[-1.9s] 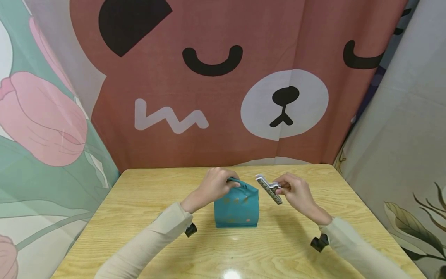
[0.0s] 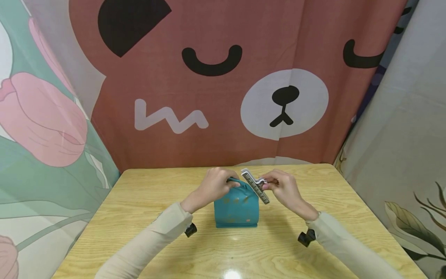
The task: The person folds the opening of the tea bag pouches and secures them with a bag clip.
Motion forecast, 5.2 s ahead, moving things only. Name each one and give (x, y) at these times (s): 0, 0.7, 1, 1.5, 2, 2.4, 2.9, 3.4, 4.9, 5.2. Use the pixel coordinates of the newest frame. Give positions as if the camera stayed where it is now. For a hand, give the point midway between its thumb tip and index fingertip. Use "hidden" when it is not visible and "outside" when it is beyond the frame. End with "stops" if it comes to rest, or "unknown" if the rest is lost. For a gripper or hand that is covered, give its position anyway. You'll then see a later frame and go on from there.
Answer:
metal bag clip: (256, 186) (254, 186) (254, 186) (254, 185) (254, 185) (254, 186) (251, 185) (251, 185) (247, 183) (247, 183)
left hand: (243, 184) (242, 183) (243, 184) (240, 183) (240, 182) (240, 183) (239, 183) (237, 181) (236, 177) (236, 176)

